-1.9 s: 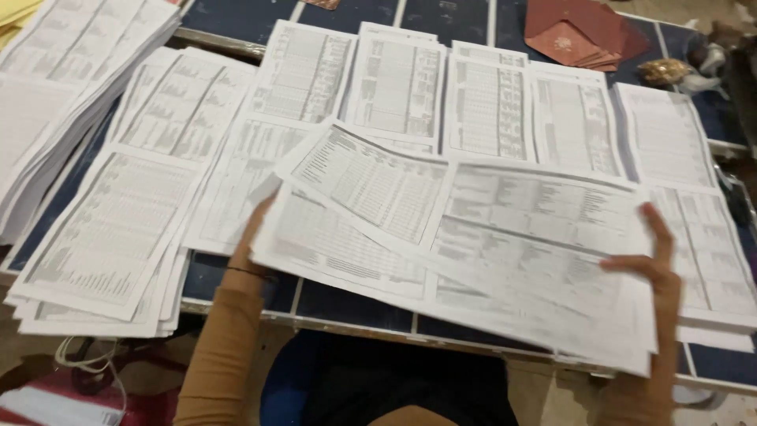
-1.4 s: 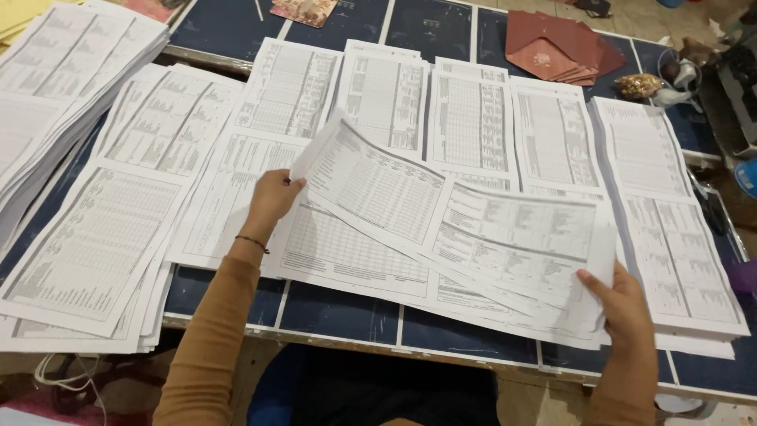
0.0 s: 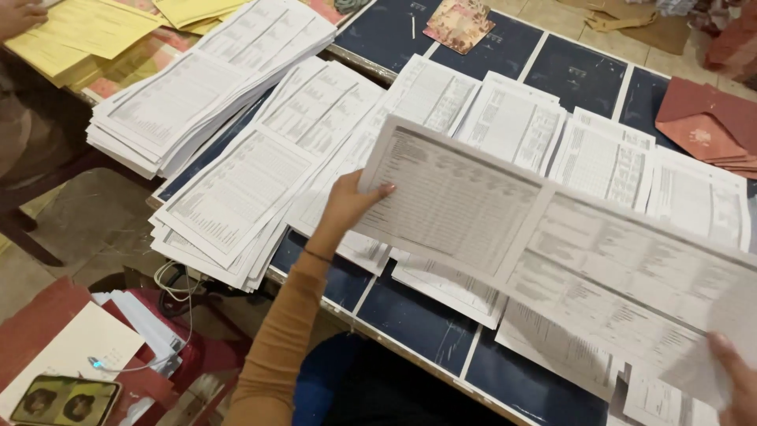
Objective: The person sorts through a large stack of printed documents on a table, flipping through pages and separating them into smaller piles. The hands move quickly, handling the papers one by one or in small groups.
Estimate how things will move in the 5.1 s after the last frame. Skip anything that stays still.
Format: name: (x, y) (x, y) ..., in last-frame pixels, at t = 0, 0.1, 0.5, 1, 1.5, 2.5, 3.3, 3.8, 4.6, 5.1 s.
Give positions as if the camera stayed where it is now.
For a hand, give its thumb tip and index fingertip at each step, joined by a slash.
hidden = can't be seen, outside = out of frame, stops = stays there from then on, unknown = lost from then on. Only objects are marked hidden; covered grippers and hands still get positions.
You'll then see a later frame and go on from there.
set of long printed forms: (538, 243) (515, 255) (513, 274) (538, 219) (481, 252) (246, 137) hidden hidden hidden hidden
left hand: (396, 189)/(388, 183) (389, 189)/(358, 175) (394, 201)/(380, 192) (364, 189)/(365, 182) (331, 200)/(335, 199) (181, 221)/(175, 216) (606, 350)/(626, 341) outside/(714, 418) (662, 416)/(688, 411) (664, 396)/(665, 400)
right hand: (715, 332)/(692, 334) (677, 321)/(696, 329) (638, 330)/(669, 331) (704, 335)/(725, 326) (634, 311)/(630, 311) (598, 332)/(590, 322) outside outside outside outside

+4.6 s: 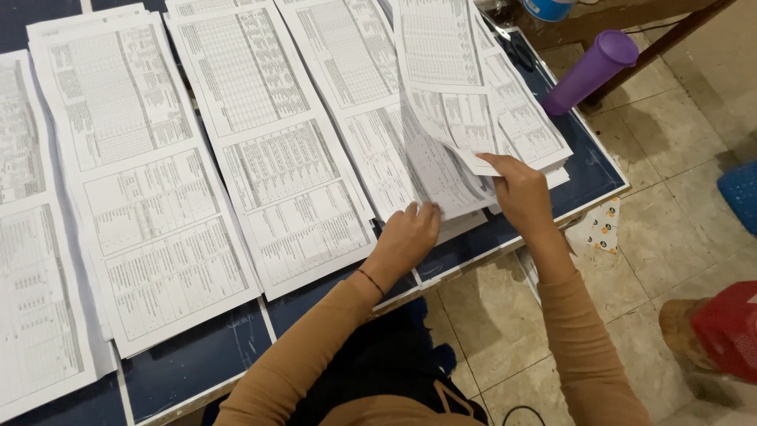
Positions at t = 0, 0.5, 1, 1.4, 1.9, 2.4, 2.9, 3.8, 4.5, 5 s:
set of long printed forms: (447, 89) (438, 99) (437, 100) (438, 102) (438, 104) (438, 101) (432, 104) (372, 91) (290, 130) (313, 125)
left hand: (426, 225)/(434, 207) (416, 212)/(418, 214) (431, 225)/(422, 217) (436, 219)/(424, 215) (445, 228)/(427, 219) (428, 221)/(422, 219) (419, 218)/(424, 216) (328, 280)/(325, 247) (322, 230)/(331, 227) (251, 331)/(205, 270)
right hand: (496, 170)/(479, 158) (466, 191)/(451, 166) (444, 219)/(443, 216) (443, 212)/(448, 213) (447, 217)/(447, 212) (448, 201)/(449, 202) (448, 197)/(445, 195) (422, 163)/(403, 150) (348, 250)/(329, 193) (364, 183)/(374, 179)

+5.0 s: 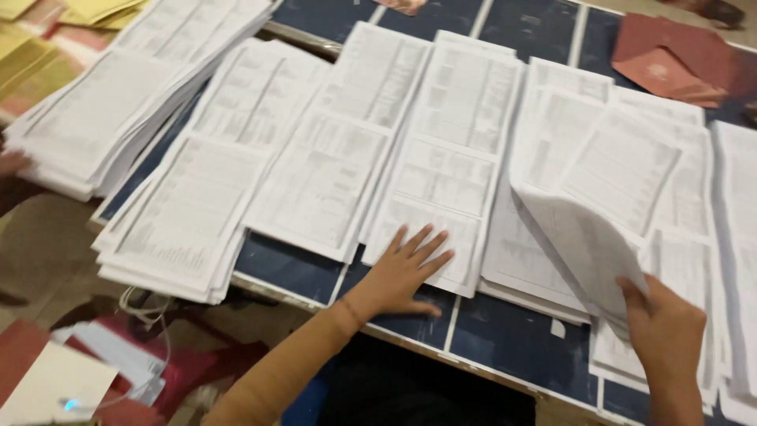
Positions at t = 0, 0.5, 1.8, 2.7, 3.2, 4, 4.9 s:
set of long printed forms: (597, 207) (590, 195) (580, 177) (458, 181) (469, 185) (482, 181) (488, 164)
left hand: (439, 317)/(454, 251) (412, 281)/(425, 255) (405, 253)/(420, 245) (316, 227)/(323, 208) (285, 228)/(295, 212) (280, 229)/(282, 237) (340, 257)/(342, 249)
right hand: (623, 284)/(630, 287) (617, 241)/(619, 244) (566, 219)/(569, 213) (464, 265)/(454, 254) (513, 255)/(521, 254) (515, 230)/(525, 227) (523, 184)/(537, 186)

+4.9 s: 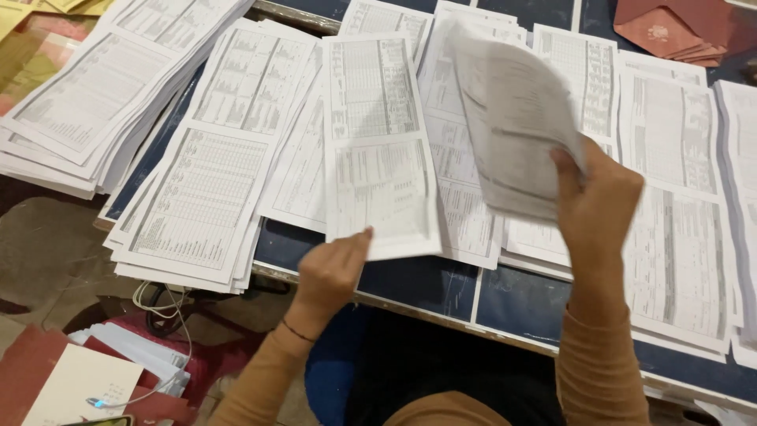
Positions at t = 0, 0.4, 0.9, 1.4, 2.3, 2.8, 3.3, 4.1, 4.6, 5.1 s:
set of long printed forms: (515, 130) (449, 167) (455, 183) (480, 196) (525, 292) (583, 224) (545, 242) (550, 310) (547, 294) (367, 202)
left hand: (365, 236)/(368, 227) (415, 289)/(430, 277) (436, 283)/(439, 282) (532, 339)/(521, 314) (364, 209)/(378, 220) (366, 237)/(356, 237) (393, 236)/(390, 232) (397, 276)/(405, 258) (362, 265)/(351, 251) (230, 228)/(233, 240)
right hand: (552, 148)/(567, 149) (468, 260)/(430, 232) (468, 310)/(442, 274) (539, 287)/(519, 265) (722, 322)/(696, 313) (754, 337)/outside (699, 334)/(708, 325) (686, 351)/(656, 338) (694, 335)/(707, 324) (632, 269)/(618, 253)

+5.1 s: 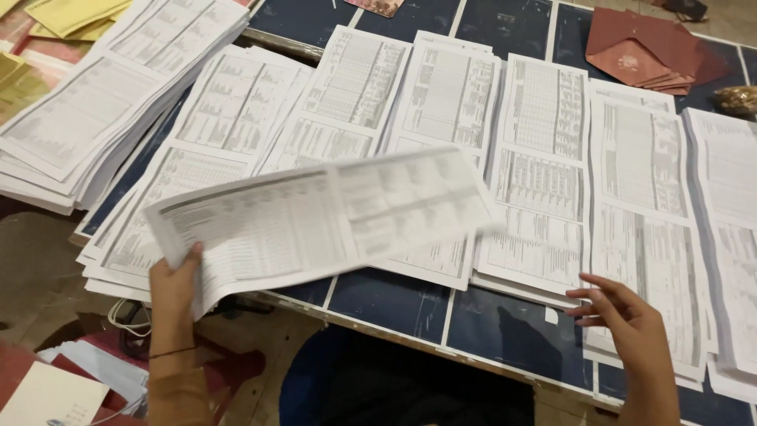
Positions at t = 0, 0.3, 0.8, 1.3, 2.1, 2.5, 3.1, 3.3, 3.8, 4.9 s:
set of long printed forms: (337, 221) (209, 148) (192, 150) (304, 149) stops
set of long printed forms: (731, 225) (731, 225) (731, 225) (731, 225) outside outside (755, 244) (721, 238) (661, 182) (631, 175)
left hand: (200, 245)/(203, 257) (127, 239)/(117, 241) (128, 229)/(108, 257) (340, 197)/(328, 176) (620, 346)/(660, 329) (624, 335)/(636, 330) (654, 347)/(656, 337) (542, 267)/(546, 256) (517, 266)/(523, 261) (515, 277)/(522, 269)
right hand: (592, 291)/(580, 276) (597, 302)/(582, 290) (589, 310)/(576, 301) outside outside outside/(751, 337) (676, 365)/(668, 347) (746, 354)/(743, 338) (645, 240)/(635, 224) (588, 247)/(577, 234)

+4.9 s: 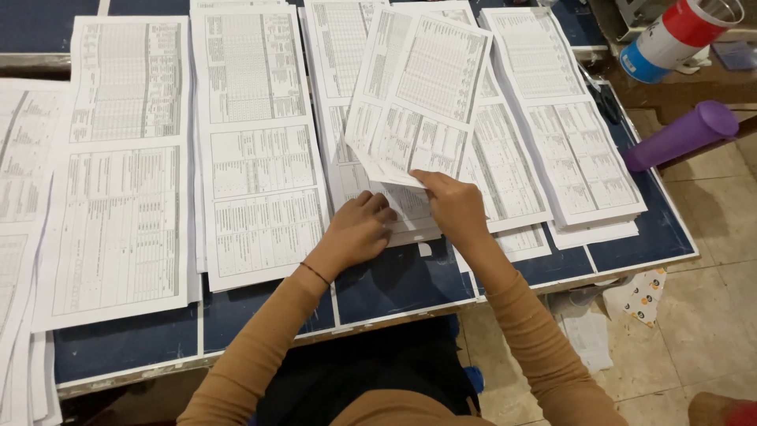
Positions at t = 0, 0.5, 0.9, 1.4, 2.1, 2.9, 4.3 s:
set of long printed forms: (426, 106) (423, 109) (419, 109) (415, 112) (401, 131) (383, 114) (290, 152)
left hand: (385, 233)/(390, 222) (383, 228)/(388, 216) (386, 239)/(391, 218) (372, 219)/(383, 213) (283, 267)/(282, 256) (265, 257)/(273, 242) (128, 325)/(124, 289)
right hand: (427, 184)/(414, 174) (428, 186)/(415, 176) (420, 189)/(407, 180) (414, 197)/(400, 188) (413, 214)/(402, 206) (387, 172)/(389, 159) (314, 264)/(300, 256)

